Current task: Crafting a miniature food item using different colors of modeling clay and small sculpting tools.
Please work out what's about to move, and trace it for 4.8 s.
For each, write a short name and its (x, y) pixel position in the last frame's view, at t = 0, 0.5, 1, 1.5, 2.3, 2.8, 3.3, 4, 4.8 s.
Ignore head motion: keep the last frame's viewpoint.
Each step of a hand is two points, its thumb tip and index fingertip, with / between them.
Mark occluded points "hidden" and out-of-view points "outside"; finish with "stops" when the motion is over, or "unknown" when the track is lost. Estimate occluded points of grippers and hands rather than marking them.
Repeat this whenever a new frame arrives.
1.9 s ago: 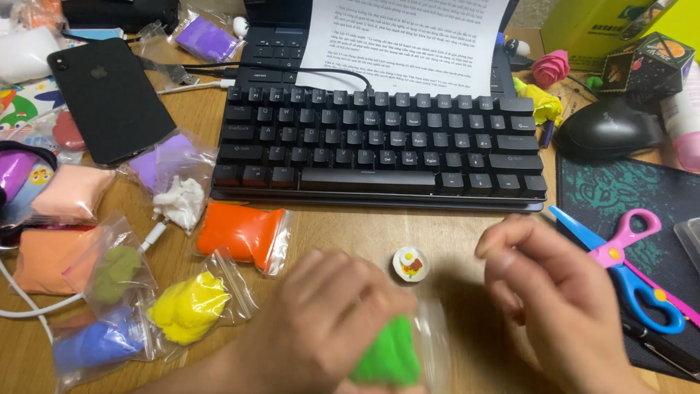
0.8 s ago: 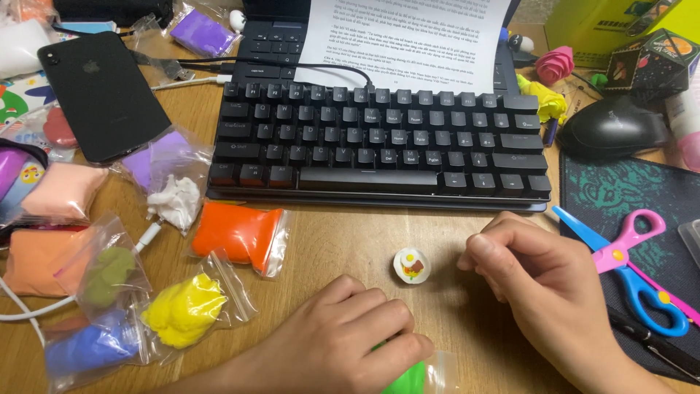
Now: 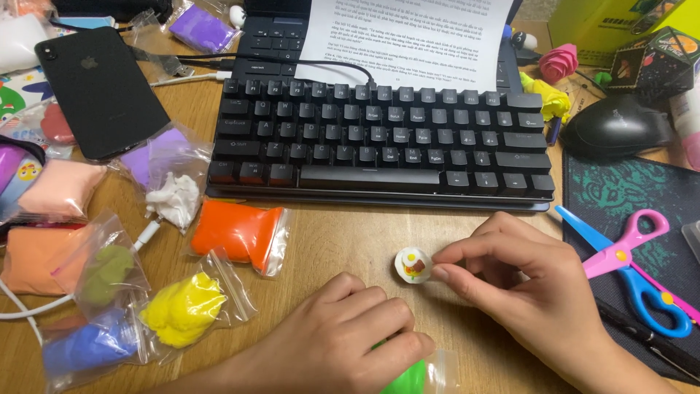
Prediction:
bag of bright green clay: (413, 377) (413, 377) (412, 377) (411, 376) (391, 345) (401, 343) (393, 350) (399, 362) (400, 359)
left hand: (420, 335)/(411, 344) (420, 335)/(411, 344) (421, 333)/(410, 344) (421, 337)/(411, 342) (428, 383)/(401, 301) (426, 362)/(406, 298) (426, 378)/(402, 303) (413, 318)/(407, 321) (410, 315)/(406, 317)
right hand: (438, 273)/(435, 264) (435, 279)/(428, 264) (435, 271)/(432, 262) (436, 260)/(418, 246) (438, 338)/(440, 349) (427, 335)/(422, 327) (469, 251)/(455, 250) (463, 241)/(469, 257) (441, 260)/(434, 257)

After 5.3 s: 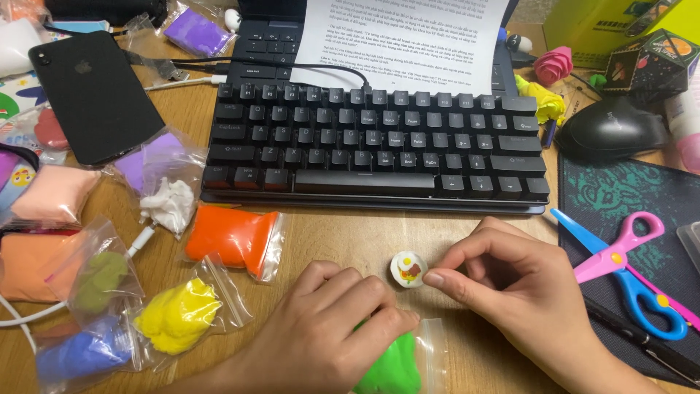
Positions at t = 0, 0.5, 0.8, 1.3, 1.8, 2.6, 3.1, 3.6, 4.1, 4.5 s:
left hand: (405, 318)/(405, 323) (407, 318)/(399, 321) (411, 320)/(395, 321) (406, 322)/(402, 320) (415, 369)/(402, 304) (408, 300)/(408, 252) (408, 296)/(405, 250) stops
right hand: (431, 277)/(440, 276) (429, 275)/(424, 264) (425, 277)/(414, 256) (446, 251)/(432, 254) (436, 263)/(431, 263) (424, 272)/(421, 272) (433, 268)/(428, 272) (419, 284)/(416, 274) (429, 276)/(422, 270) (422, 279)/(422, 269)

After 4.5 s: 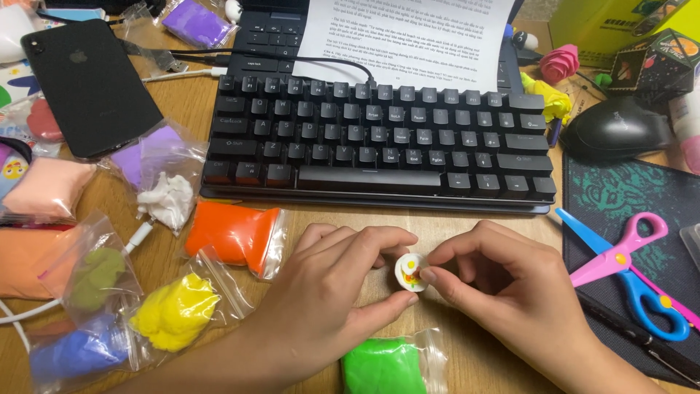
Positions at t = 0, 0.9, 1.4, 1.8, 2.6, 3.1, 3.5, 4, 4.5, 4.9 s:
miniature white plate of clay food: (411, 273) (411, 263) (406, 258) (412, 262) (403, 265) (405, 264) (408, 265) stops
left hand: (412, 299)/(409, 244) (394, 299)/(404, 248) (397, 295)/(402, 281) (392, 293)/(403, 251) (393, 291)/(397, 253) (398, 287)/(401, 250) (399, 288)/(402, 253) (400, 288)/(403, 256) stops
right hand: (426, 277)/(427, 266) (461, 272)/(452, 272) (431, 293)/(419, 268) (426, 297)/(414, 285) (431, 291)/(416, 282) (413, 296)/(399, 273) (413, 295)/(403, 277) (414, 294)/(407, 280) (413, 292)/(405, 282) (422, 290)/(410, 279)

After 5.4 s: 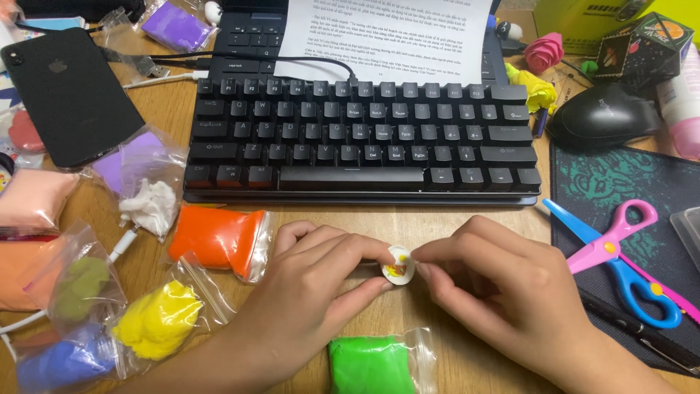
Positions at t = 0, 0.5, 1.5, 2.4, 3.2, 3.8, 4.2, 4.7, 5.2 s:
bag of bright green clay: (375, 364) (375, 364) (401, 367) (398, 361) (375, 364) stops
left hand: (390, 286)/(389, 269) (387, 287)/(387, 270) (400, 325)/(380, 345) (408, 334)/(405, 315) (413, 384)/(393, 317) (391, 309)/(412, 256) (384, 297)/(391, 254) (385, 297)/(387, 247) (387, 295)/(385, 251)
right hand: (426, 274)/(413, 268) (425, 280)/(418, 267) (415, 351)/(402, 349) (414, 340)/(405, 335) (459, 281)/(438, 292) (455, 244)/(454, 277) (437, 251)/(424, 256) (415, 272)/(410, 267) (407, 279)/(395, 268)

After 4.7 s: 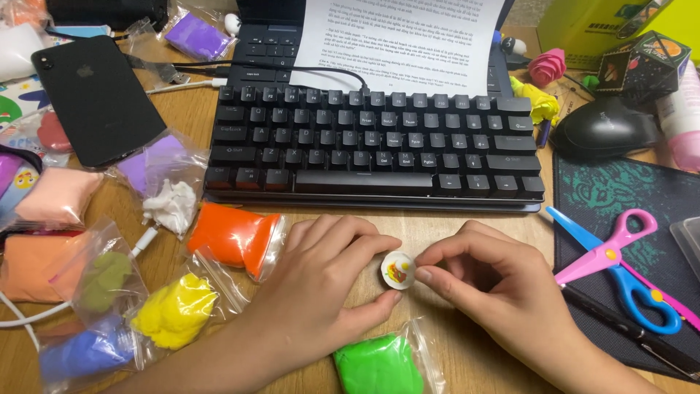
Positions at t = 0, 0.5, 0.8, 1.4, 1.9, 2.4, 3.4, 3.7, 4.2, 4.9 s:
bag of bright green clay: (383, 364) (383, 364) (383, 364) (383, 364) (383, 364) (383, 364) (393, 363) (394, 366) (394, 363) (397, 361)
left hand: (393, 297)/(396, 249) (395, 295)/(394, 253) (394, 297)/(394, 253) (395, 296)/(395, 253) (395, 297)/(394, 253) (388, 335)/(381, 285) (416, 357)/(372, 335) (384, 323)/(377, 335) (412, 367)/(384, 335) (421, 364)/(382, 334)
right hand: (422, 274)/(418, 269) (414, 280)/(403, 270) (411, 286)/(403, 276) (415, 282)/(411, 274) (416, 281)/(401, 272) (454, 313)/(456, 332) (413, 341)/(411, 348) (440, 297)/(426, 312) (440, 351)/(422, 351) (418, 341)/(412, 341)

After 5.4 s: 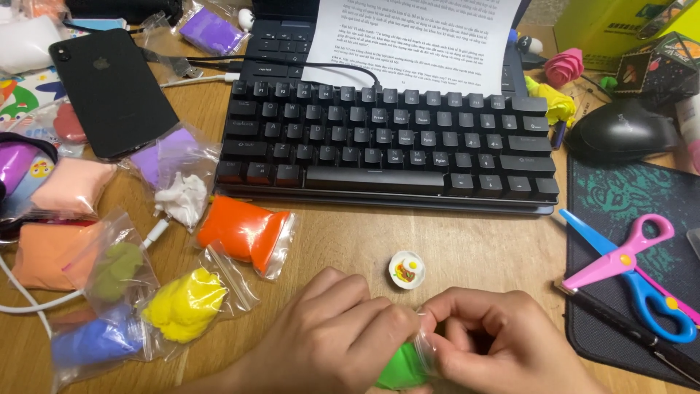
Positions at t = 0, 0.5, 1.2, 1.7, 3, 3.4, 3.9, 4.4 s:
bag of bright green clay: (407, 361) (402, 350) (403, 350) (400, 341) (401, 343) (402, 341) (404, 351) (409, 369)
tiny bit of green clay: hidden (446, 303) hidden hidden (445, 289) (464, 295) hidden hidden
left hand: (442, 379)/(403, 325) (439, 382)/(387, 320) (442, 385)/(389, 314) (440, 383)/(411, 280) (438, 372)/(419, 274) (437, 374)/(413, 274) (441, 388)/(423, 291) (420, 362)/(431, 316)
right hand: (423, 341)/(417, 343) (456, 315)/(447, 309) (452, 314)/(445, 313) (452, 320)/(434, 321) (466, 287)/(442, 299) (468, 303)/(466, 302) (477, 286)/(480, 294) (478, 281)/(463, 291)

